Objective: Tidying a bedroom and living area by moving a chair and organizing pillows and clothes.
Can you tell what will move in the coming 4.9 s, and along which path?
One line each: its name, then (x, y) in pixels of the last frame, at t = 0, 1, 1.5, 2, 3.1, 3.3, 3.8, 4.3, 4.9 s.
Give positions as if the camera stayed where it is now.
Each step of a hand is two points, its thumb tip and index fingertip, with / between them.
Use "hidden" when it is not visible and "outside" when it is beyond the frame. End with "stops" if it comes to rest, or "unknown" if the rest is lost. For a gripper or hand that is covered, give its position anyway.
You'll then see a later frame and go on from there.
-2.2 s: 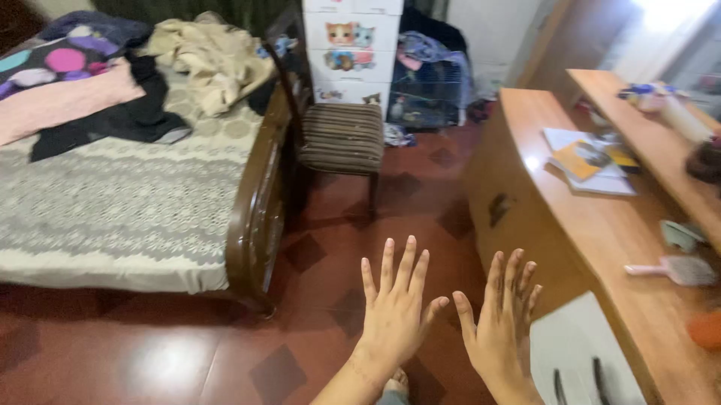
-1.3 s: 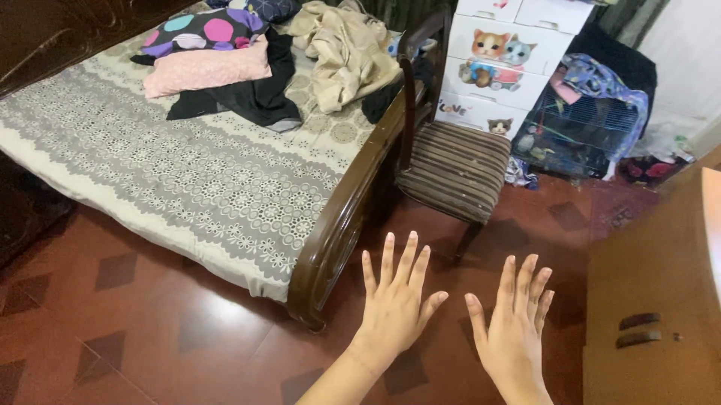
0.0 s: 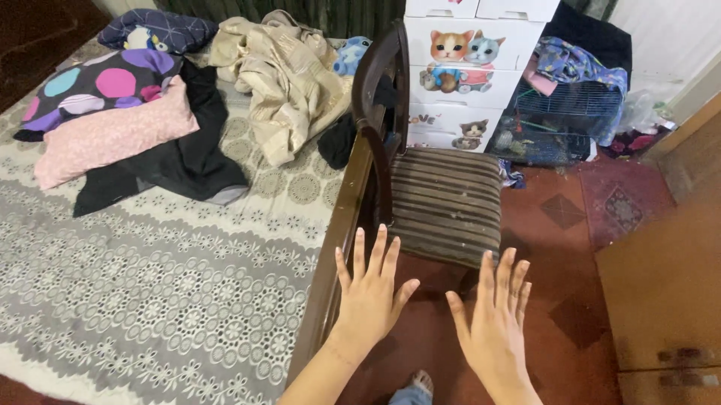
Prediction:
dark wooden chair with striped seat: (426, 186) (426, 186) (421, 164) (420, 179) (442, 200) (447, 202) (427, 205) (425, 192) (432, 205)
left hand: (415, 282)/(393, 237) (413, 129)/(388, 105) (374, 100)/(363, 109) (383, 124)/(364, 128) (399, 120)/(399, 147) (401, 121)/(405, 145) (368, 83)/(360, 89) (355, 49)/(381, 73) (365, 60)/(377, 86)
right hand: (450, 295)/(493, 253) (454, 164)/(475, 129) (397, 122)/(402, 114) (396, 148)/(392, 165) (429, 158)/(425, 192) (447, 175)/(453, 205) (434, 174)/(443, 200) (420, 148)/(425, 177) (438, 170)/(438, 192)

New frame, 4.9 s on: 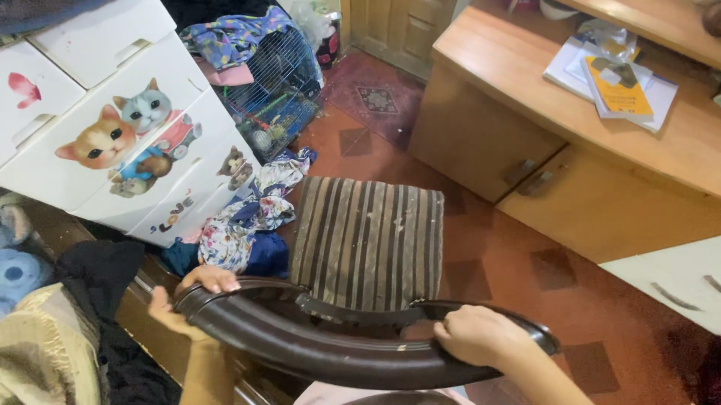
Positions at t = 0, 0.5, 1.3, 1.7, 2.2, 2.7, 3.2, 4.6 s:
dark wooden chair with striped seat: (363, 276) (414, 269) (468, 268) (473, 261) (475, 255) (483, 252) (484, 248) (475, 203)
left hand: (151, 291)/(215, 294) (256, 229)/(303, 242) (373, 200)/(404, 218) (393, 182)/(422, 201) (398, 178)/(428, 196) (500, 271)/(496, 220) (494, 244)/(506, 245) (432, 250)/(435, 202)
right hand: (436, 326)/(459, 343) (504, 335)/(520, 351) (585, 337)/(594, 356) (595, 319)/(602, 332) (602, 286)/(611, 320) (581, 323)/(582, 287) (588, 303)/(590, 283) (462, 255)/(490, 209)

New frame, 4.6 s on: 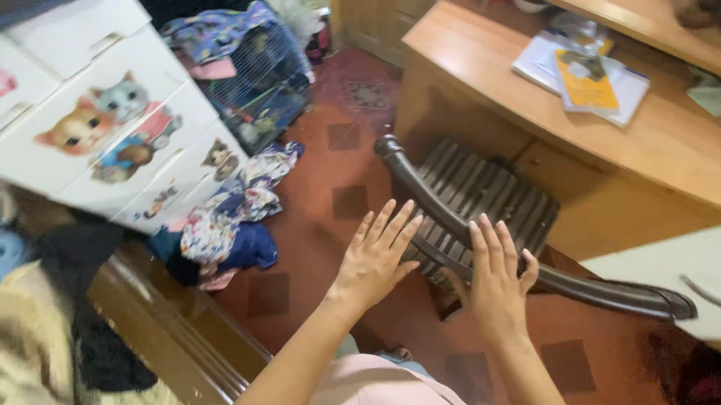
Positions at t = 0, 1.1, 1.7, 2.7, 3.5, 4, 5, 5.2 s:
left hand: (415, 264)/(418, 216) (253, 216)/(219, 184) (250, 157)/(214, 137) (238, 82)/(206, 73) (199, 83)/(163, 80) (184, 113)/(145, 120) (178, 147)/(140, 162) (178, 149)/(141, 165)
right hand: (445, 270)/(477, 226) (286, 203)/(297, 156) (257, 119)/(255, 75) (261, 46)/(255, 12) (219, 51)/(200, 28) (182, 70)/(153, 57) (175, 81)/(149, 73) (176, 83)/(151, 75)

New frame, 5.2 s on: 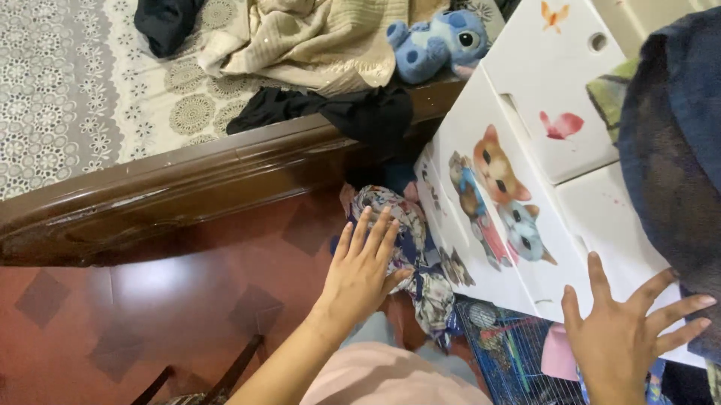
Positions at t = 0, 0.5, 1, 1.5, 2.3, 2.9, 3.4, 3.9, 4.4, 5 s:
left hand: (409, 270)/(394, 221) (370, 267)/(350, 221) (366, 266)/(347, 218) (360, 275)/(348, 228) (356, 275)/(345, 229) (351, 282)/(336, 234) (346, 291)/(322, 245) (331, 318)/(290, 280) (314, 331)/(267, 298) (351, 314)/(330, 270)
right hand: (565, 296)/(594, 262) (579, 291)/(589, 261) (575, 295)/(584, 265) (570, 297)/(583, 275) (568, 286)/(573, 258) (563, 282)/(571, 261) (535, 262)/(553, 235) (472, 241)/(488, 180) (431, 252)/(440, 200) (424, 279)/(434, 242)

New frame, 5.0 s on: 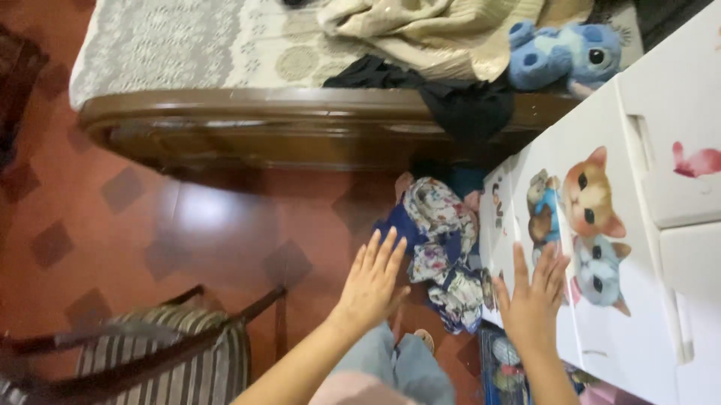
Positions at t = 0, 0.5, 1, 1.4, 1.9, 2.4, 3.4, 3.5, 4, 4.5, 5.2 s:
white floral garment with blue trim: (443, 253) (443, 253) (423, 257) (416, 255) (415, 240) (410, 209) (428, 196) (427, 193) (420, 159) (423, 172) (417, 169)
royal blue garment: (398, 227) (398, 227) (398, 227) (398, 227) (398, 227) (398, 227) (377, 218) (379, 214) (379, 173) (403, 195) (405, 198)
left hand: (408, 290)/(402, 239) (407, 294)/(404, 260) (420, 295)/(401, 276) (427, 292)/(402, 274) (424, 254)/(424, 243) (385, 214)/(367, 206) (396, 251)/(400, 243) (402, 250)/(404, 241) (419, 203)/(416, 195) (436, 203)/(423, 200) (433, 197)/(425, 194)
right hand: (494, 280)/(520, 245) (449, 301)/(473, 276) (447, 299)/(473, 293) (440, 299)/(450, 293) (436, 265)/(442, 257) (436, 241)/(464, 237) (422, 268)/(414, 270) (429, 266)/(420, 265) (446, 201)/(440, 199) (452, 201)/(449, 205) (440, 195)/(436, 199)

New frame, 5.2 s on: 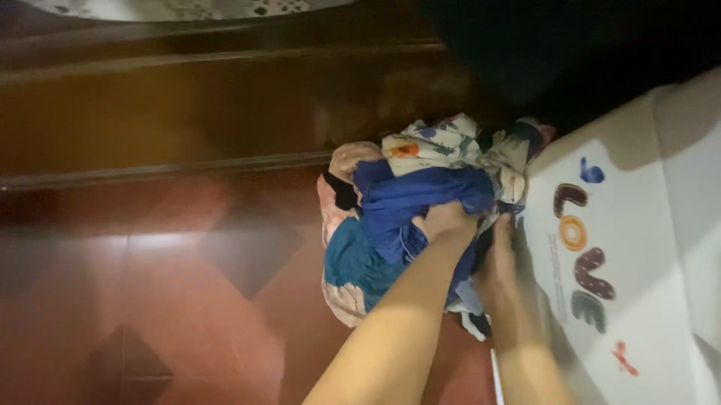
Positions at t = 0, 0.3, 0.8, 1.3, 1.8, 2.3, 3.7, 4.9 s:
white floral garment with blue trim: (462, 152) (459, 148) (504, 248) stops
royal blue garment: (417, 202) (403, 201) (384, 240) stops
left hand: (481, 216)/(459, 202) (471, 234)/(432, 210) (436, 318)/(407, 275) (396, 375)/(375, 325) outside outside unknown
right hand: (500, 217)/(481, 215) (486, 260)/(504, 255) (501, 343)/(525, 334) (509, 375)/(536, 356) outside outside unknown

